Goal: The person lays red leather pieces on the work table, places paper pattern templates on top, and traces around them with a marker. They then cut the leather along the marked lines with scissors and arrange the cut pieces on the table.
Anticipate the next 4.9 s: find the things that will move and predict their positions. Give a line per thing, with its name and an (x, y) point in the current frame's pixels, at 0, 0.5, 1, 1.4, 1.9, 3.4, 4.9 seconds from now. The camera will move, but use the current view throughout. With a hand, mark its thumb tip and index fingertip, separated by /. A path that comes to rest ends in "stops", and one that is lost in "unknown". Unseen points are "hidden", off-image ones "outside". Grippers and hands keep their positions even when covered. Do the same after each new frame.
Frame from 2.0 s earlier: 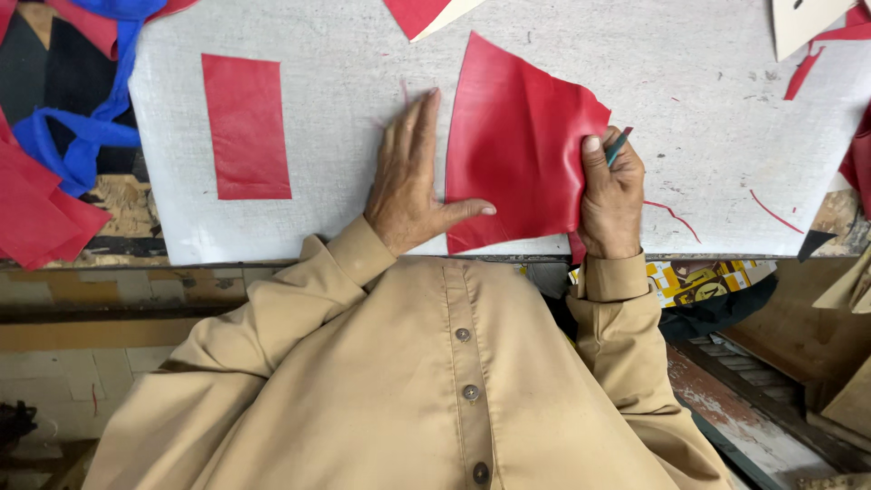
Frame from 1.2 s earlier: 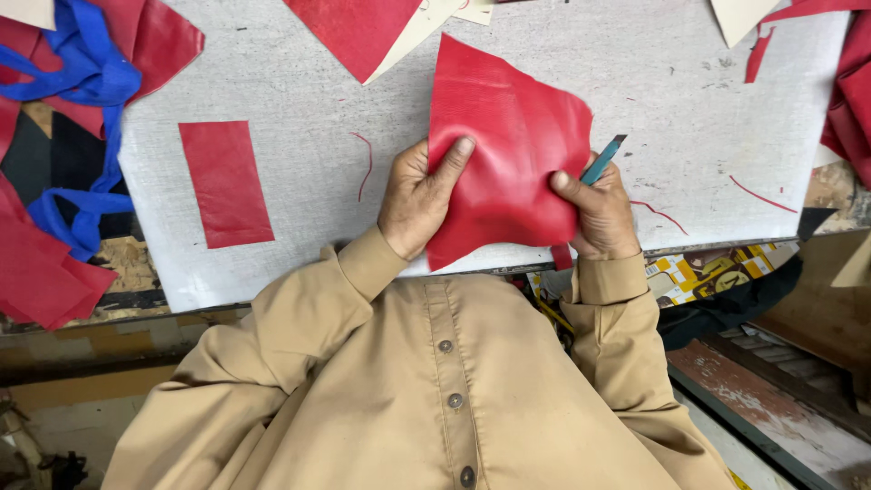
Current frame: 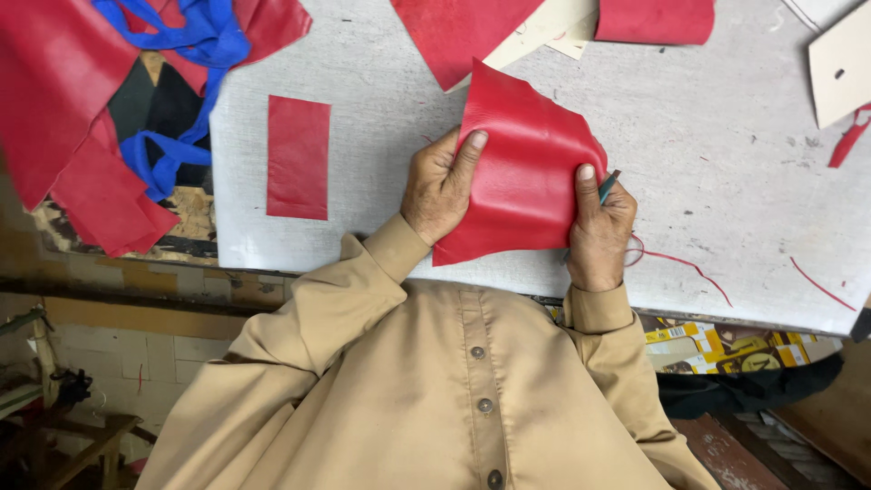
flared red leather panel: (524, 166) (453, 139) (340, 132) (300, 142) stops
teal utility knife: (607, 188) (590, 201) (589, 196) (582, 189) (627, 155) (829, 186) (829, 186)
long red leather strip: (655, 20) (655, 20) (655, 20) (655, 20) (655, 20) outside (616, 176)
left hand: (483, 138)/(500, 133) (428, 126)/(452, 114) (311, 119)/(291, 78) (370, 176)/(346, 147) (551, 416)/(553, 415) (489, 172)/(482, 153) (386, 205)/(402, 204)
right hand: (589, 170)/(566, 178) (564, 162)/(557, 176) (557, 167)/(555, 175) (552, 175)/(560, 179) (618, 139)/(630, 156) (620, 33)/outside (733, 155)/(785, 119)

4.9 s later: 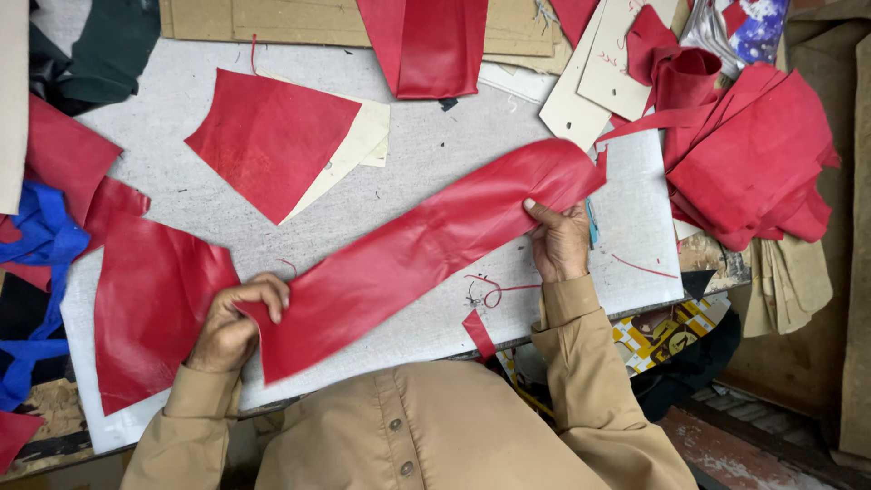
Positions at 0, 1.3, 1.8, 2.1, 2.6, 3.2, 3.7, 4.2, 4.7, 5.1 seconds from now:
flared red leather panel: (157, 302) (157, 302) (157, 302) (157, 302) (157, 302) (157, 302) (157, 302) (157, 302) (157, 302) (163, 283)
long red leather strip: (422, 249) (396, 265) (401, 266) (402, 267) (428, 299) stops
long cardboard template with yellow printed back: (577, 82) (577, 82) (577, 82) (577, 82) (602, 38) (477, 185) (532, 272) (417, 261) (418, 247) (427, 238)
left hand: (259, 331)/(277, 324) (235, 281)/(192, 254) (375, 319)/(350, 276) (392, 325)/(363, 280) (389, 326)/(359, 281) (429, 296)/(426, 248) (357, 359)/(407, 333) (321, 348)/(305, 312) (295, 339)/(256, 304) (176, 317)/(80, 314)
right hand: (526, 201)/(549, 167) (311, 360)/(326, 254) (399, 316)/(419, 227) (508, 215)/(534, 169) (565, 111)/(573, 86) (421, 361)/(419, 326) (663, 270)/(610, 227) (544, 231)/(561, 193) (544, 229)/(548, 205) (545, 228)/(548, 206)

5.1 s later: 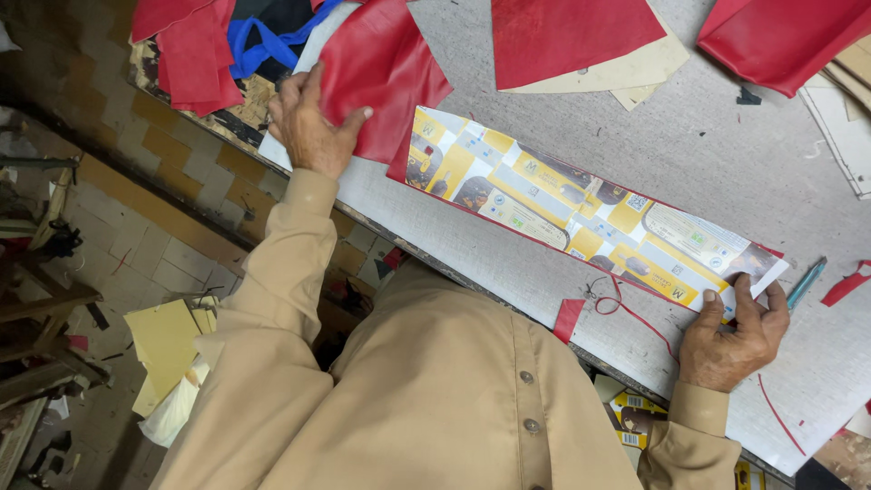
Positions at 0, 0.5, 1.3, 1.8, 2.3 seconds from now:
flared red leather panel: (381, 75) (325, 79) stops
long cardboard template with yellow printed back: (588, 215) (590, 214) (574, 213) (574, 218) (574, 287)
left hand: (373, 106)/(323, 48) (410, 164)/(406, 101) (410, 203)/(435, 146) (414, 206)/(441, 127) (383, 214)/(411, 205)
right hand: (711, 299)/(737, 283) (712, 296)/(737, 280) (721, 314)/(796, 303) (731, 345)/(818, 313) (851, 403)/(751, 342)

